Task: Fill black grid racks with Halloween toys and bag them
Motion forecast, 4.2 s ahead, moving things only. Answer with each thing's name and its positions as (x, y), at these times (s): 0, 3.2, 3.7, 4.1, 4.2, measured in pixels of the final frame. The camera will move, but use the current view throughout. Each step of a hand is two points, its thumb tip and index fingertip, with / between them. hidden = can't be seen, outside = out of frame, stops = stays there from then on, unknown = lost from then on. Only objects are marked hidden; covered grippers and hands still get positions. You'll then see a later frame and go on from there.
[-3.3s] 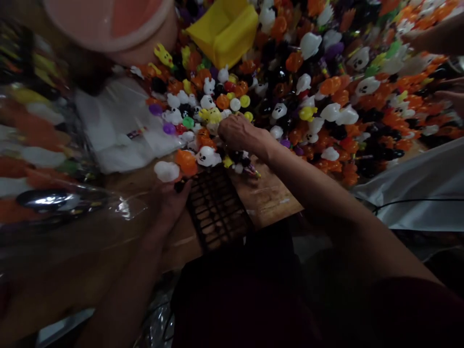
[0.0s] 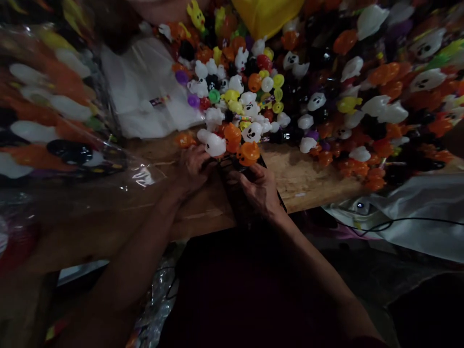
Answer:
orange pumpkin toy: (249, 154) (211, 154) stops
right hand: (229, 172)/(227, 171) (254, 112)/(247, 117) (260, 110)/(261, 111) (289, 137)/(286, 140) (288, 160)/(284, 159)

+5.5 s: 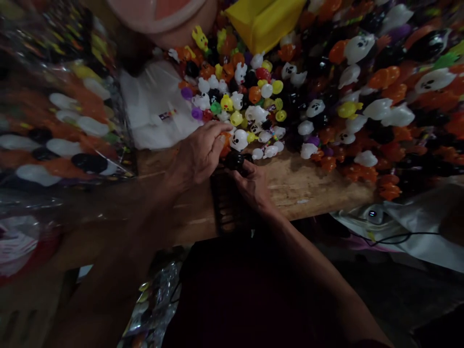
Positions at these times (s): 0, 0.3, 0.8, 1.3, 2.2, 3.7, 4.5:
black Halloween toy: (234, 159) (237, 158) (232, 162) (217, 158) hidden (233, 159) (233, 159)
white skull toy: hidden hidden hidden hidden hidden (265, 146) (252, 140)
left hand: (220, 137)/(232, 129) (213, 131)/(226, 126) (199, 135)/(206, 120) (237, 158)/(239, 134) (242, 143)/(247, 139) (241, 141)/(241, 137) (252, 118)/(249, 129)
right hand: (229, 167)/(226, 168) (228, 168)/(226, 166) (229, 171)/(225, 169) (223, 175)/(223, 170) (274, 132)/(270, 133) (255, 162)/(253, 163) (248, 155)/(247, 154)

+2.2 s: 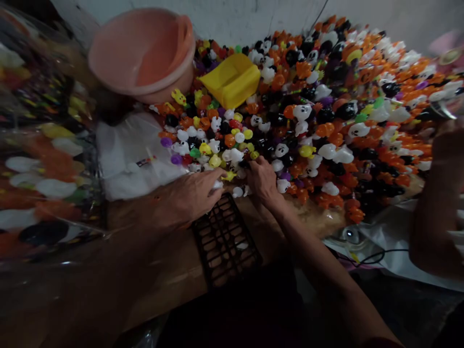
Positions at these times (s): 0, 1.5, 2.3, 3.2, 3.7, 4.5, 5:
black grid rack: (225, 240) (225, 240) (221, 239) (197, 234) (190, 221) (234, 234) (234, 234)
white skull toy: hidden (241, 190) (229, 183) (233, 183) (230, 184) (234, 174) (234, 174)
left hand: (218, 189)/(223, 183) (217, 188)/(218, 181) (224, 170)/(223, 175) (231, 189)/(233, 181) (224, 189)/(240, 181) (207, 154)/(205, 149) (222, 164)/(227, 160)
right hand: (249, 170)/(246, 171) (233, 202)/(232, 203) (226, 195)/(225, 193) (228, 196)/(224, 196) (225, 196)/(227, 200) (255, 169)/(247, 167) (251, 151)/(247, 147)

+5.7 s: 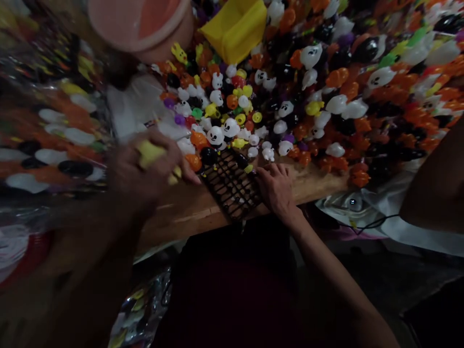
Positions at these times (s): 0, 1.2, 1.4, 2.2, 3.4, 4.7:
black grid rack: (232, 186) (246, 194) (251, 193) (245, 197) (245, 192) (235, 190)
white ghost toy: hidden hidden hidden hidden (344, 37) (244, 150)
left hand: (188, 147)/(185, 160) (235, 181)/(248, 184) (235, 182)/(250, 184) (236, 179)/(246, 181) (235, 178)/(246, 179) (232, 188)/(240, 186)
right hand: (255, 175)/(255, 173) (317, 35)/(310, 47) (315, 38)/(326, 35) (294, 102)/(287, 108) (322, 72)/(315, 77) (235, 158)/(237, 166)

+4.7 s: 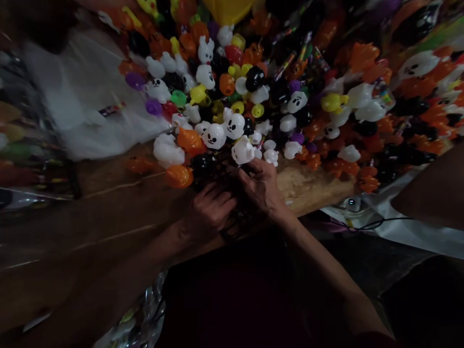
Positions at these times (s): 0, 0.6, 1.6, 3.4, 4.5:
black grid rack: (233, 203) (233, 204) (236, 209) (255, 209) (234, 194)
white ghost toy: (243, 151) (226, 155) (227, 152) (233, 150) (233, 150)
left hand: (230, 203)/(240, 199) (228, 206)/(238, 202) (234, 198)/(237, 204) (260, 189)/(261, 185) (265, 196)/(287, 185)
right hand: (235, 167)/(236, 176) (224, 166)/(231, 176) (222, 165)/(227, 174) unknown

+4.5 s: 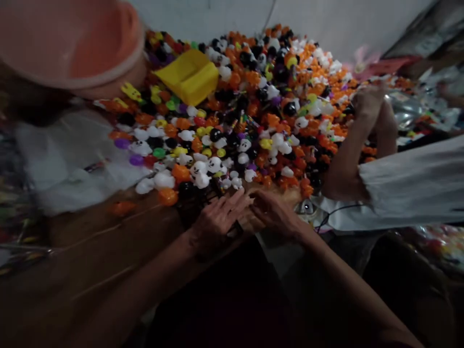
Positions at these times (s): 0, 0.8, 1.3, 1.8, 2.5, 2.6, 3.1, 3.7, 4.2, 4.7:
black grid rack: (210, 215) (222, 231) (218, 232) (217, 227) (216, 222) (215, 222) (216, 223) (215, 222) (216, 227) (216, 232)
white ghost toy: hidden hidden (257, 131) (240, 196) (238, 182) (230, 182) (230, 176) (228, 175) (219, 188) (226, 191)
small orange toy: hidden (224, 195) (227, 198) (222, 200) (214, 225) stops
left hand: (235, 211)/(249, 199) (229, 199)/(228, 194) (231, 201)/(231, 190) (229, 206)/(224, 207) (209, 225)/(215, 216) (208, 224)/(214, 216) (209, 226)/(214, 219) (210, 223)/(214, 219) (209, 225)/(215, 219) (210, 224)/(217, 215)
right hand: (255, 203)/(251, 200) (260, 120)/(257, 124) (260, 109)/(264, 118) (254, 200)/(253, 197) (223, 193)/(223, 193) (217, 190)/(217, 192) (219, 183)/(218, 186) (218, 187)/(218, 187) (222, 191)/(217, 194) (225, 193)/(215, 182)

